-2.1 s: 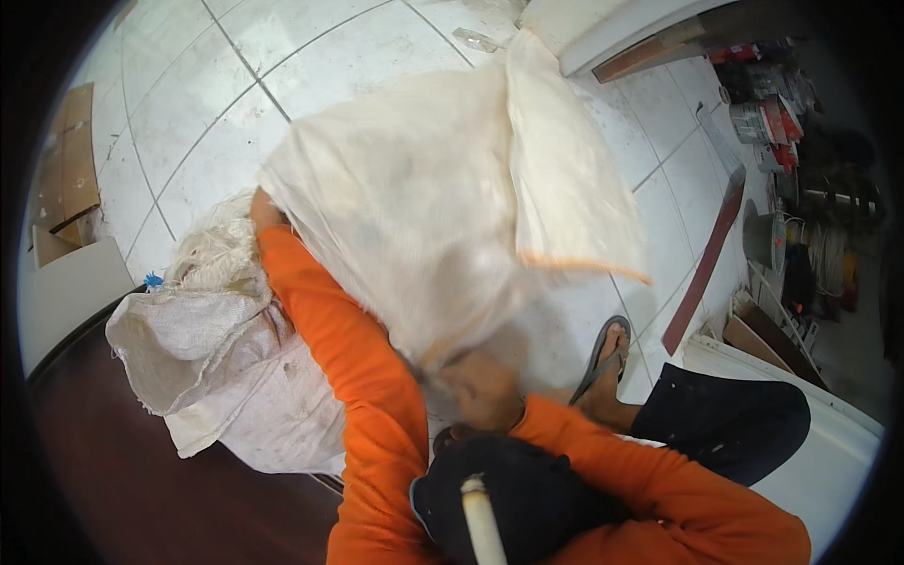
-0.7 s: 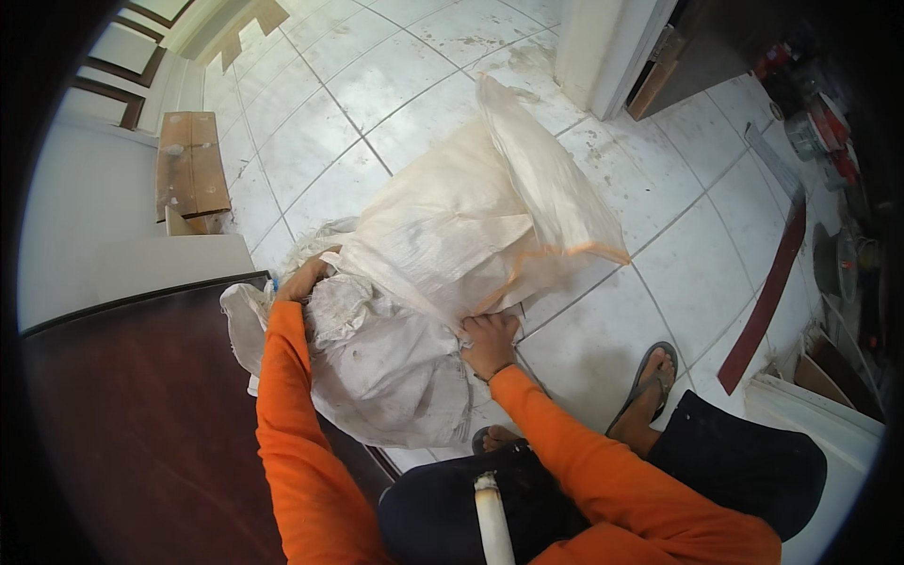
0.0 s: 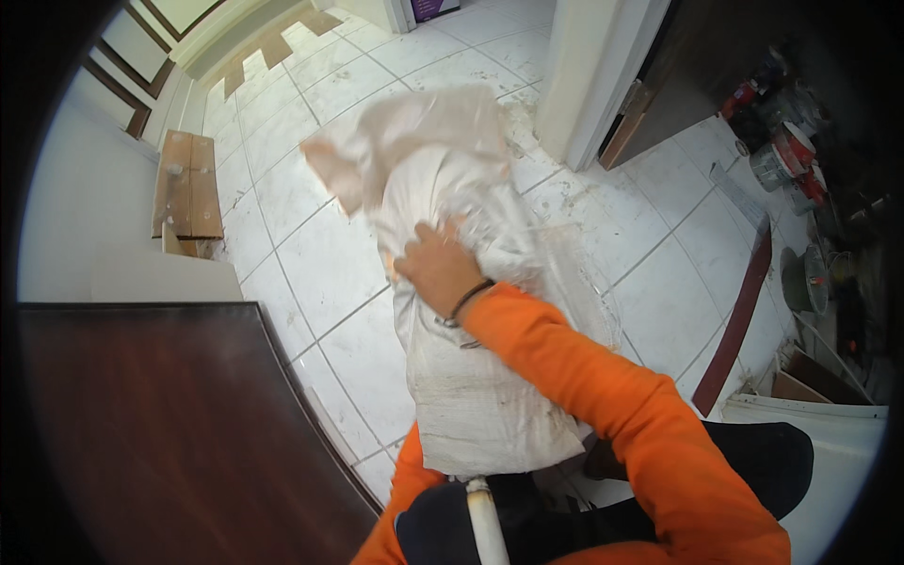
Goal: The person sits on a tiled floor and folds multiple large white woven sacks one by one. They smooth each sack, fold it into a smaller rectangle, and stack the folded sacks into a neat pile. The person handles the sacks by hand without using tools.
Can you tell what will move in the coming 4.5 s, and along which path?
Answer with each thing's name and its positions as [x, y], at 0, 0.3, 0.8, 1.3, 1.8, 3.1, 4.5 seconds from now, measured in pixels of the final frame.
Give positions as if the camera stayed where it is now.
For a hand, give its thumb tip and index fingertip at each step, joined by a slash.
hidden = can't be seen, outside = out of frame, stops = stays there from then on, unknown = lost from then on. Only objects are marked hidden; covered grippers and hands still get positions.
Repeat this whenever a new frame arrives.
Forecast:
large white woven sack: [417, 148] [406, 181] [407, 200] [393, 213] [404, 230] [386, 292] [379, 270]
bundle of white woven sacks: [487, 360] [476, 353] [509, 343] [506, 370] [483, 374] [548, 329] [488, 395]
left hand: [438, 348]/[453, 341] [371, 381]/[372, 370] [446, 245]/[434, 229] [439, 274]/[428, 268] [369, 326]/[355, 307] [452, 417]/[444, 407] [446, 375]/[439, 354]
right hand: [423, 271]/[409, 269] [390, 315]/[385, 310] [406, 404]/[409, 388] [413, 369]/[418, 327] [437, 360]/[417, 310] [434, 338]/[447, 307] [480, 360]/[476, 349]

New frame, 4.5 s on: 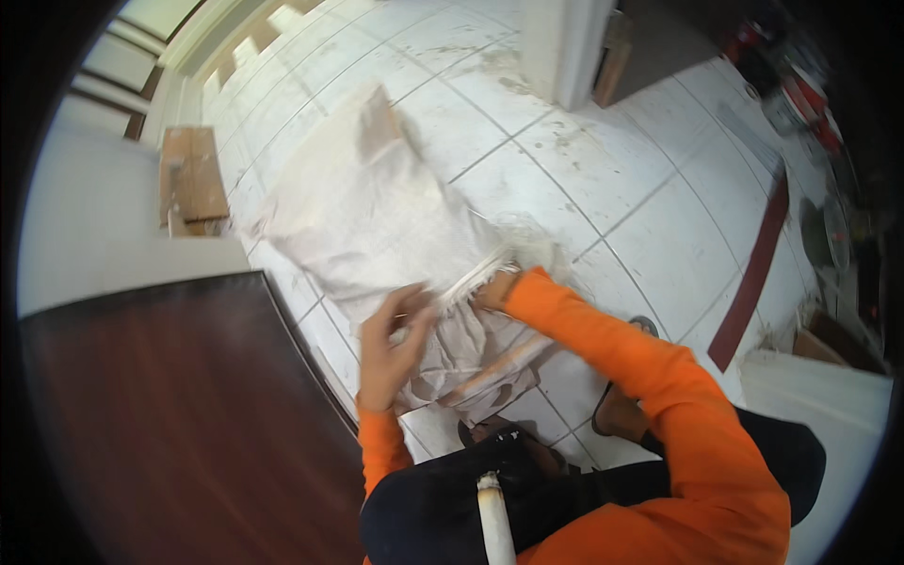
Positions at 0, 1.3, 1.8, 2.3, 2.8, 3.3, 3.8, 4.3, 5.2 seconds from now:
large white woven sack: [367, 212] [377, 179] [381, 271] [330, 332] [291, 277] hidden hidden hidden hidden
bundle of white woven sacks: [480, 332] [538, 160] [548, 207] [492, 326] [490, 283] hidden hidden hidden hidden
left hand: [432, 309]/[425, 288] [479, 237]/[475, 224] [504, 365]/[501, 354] [417, 304]/[412, 304] [418, 260]/[426, 272] unknown
right hand: [478, 299]/[475, 289] [468, 224]/[464, 209] [571, 107]/[575, 103] [519, 330]/[486, 263] [427, 323]/[419, 300] unknown

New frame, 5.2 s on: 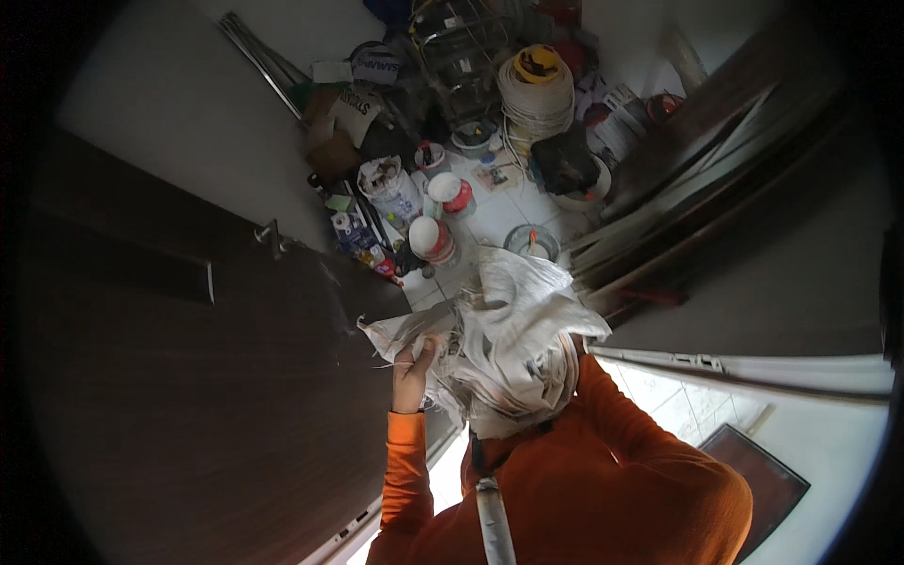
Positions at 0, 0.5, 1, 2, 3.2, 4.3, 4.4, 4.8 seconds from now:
large white woven sack: [459, 353] [453, 302] [499, 257] [513, 212] [484, 216] [458, 193] [457, 213] [456, 251]
bundle of white woven sacks: [516, 346] [458, 266] [478, 230] [463, 149] [481, 175] [466, 144] [469, 163] [471, 194]
left hand: [427, 338]/[434, 332] [360, 262]/[370, 259] [408, 220]/[408, 218] [399, 89]/[413, 84] [418, 197]/[417, 199] [399, 158]/[399, 164] [402, 166]/[406, 178] [418, 174]/[423, 178]
right hand: [538, 333]/[529, 327] [511, 236]/[505, 232] [532, 191]/[540, 190] [509, 180]/[513, 167] [523, 153]/[532, 159] [490, 137]/[503, 131] [500, 165]/[508, 164] [504, 185]/[505, 179]

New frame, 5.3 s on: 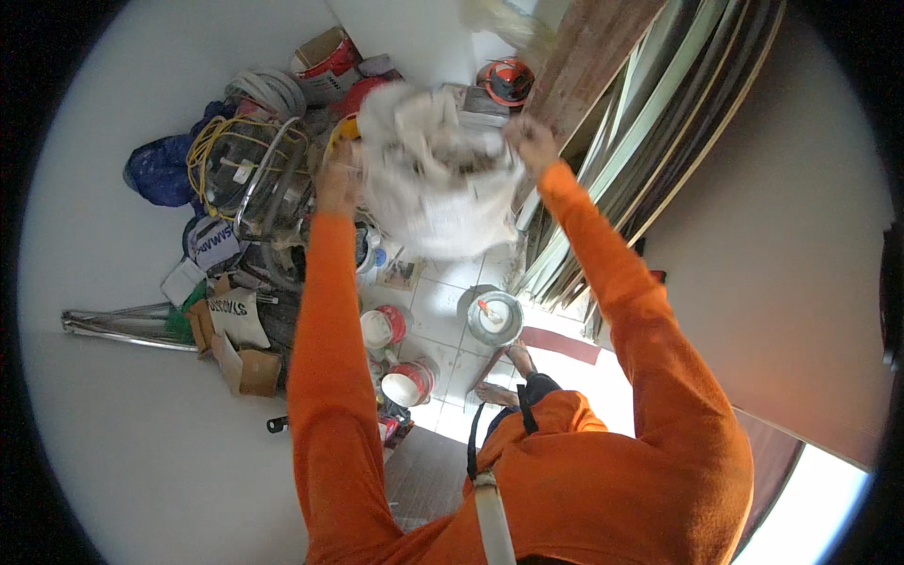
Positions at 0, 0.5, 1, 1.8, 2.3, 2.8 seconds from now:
large white woven sack: [438, 184] [476, 118] stops
left hand: [347, 154]/[348, 147] [433, 314]/[425, 309] [456, 461]/[457, 461] [406, 532]/[414, 515] [419, 559]/[427, 542] [415, 490]/[429, 479]
right hand: [503, 133]/[502, 128] [550, 261]/[560, 248] [575, 397]/[585, 388] [588, 436]/[591, 427] [588, 424]/[590, 418] [591, 428]/[593, 420]

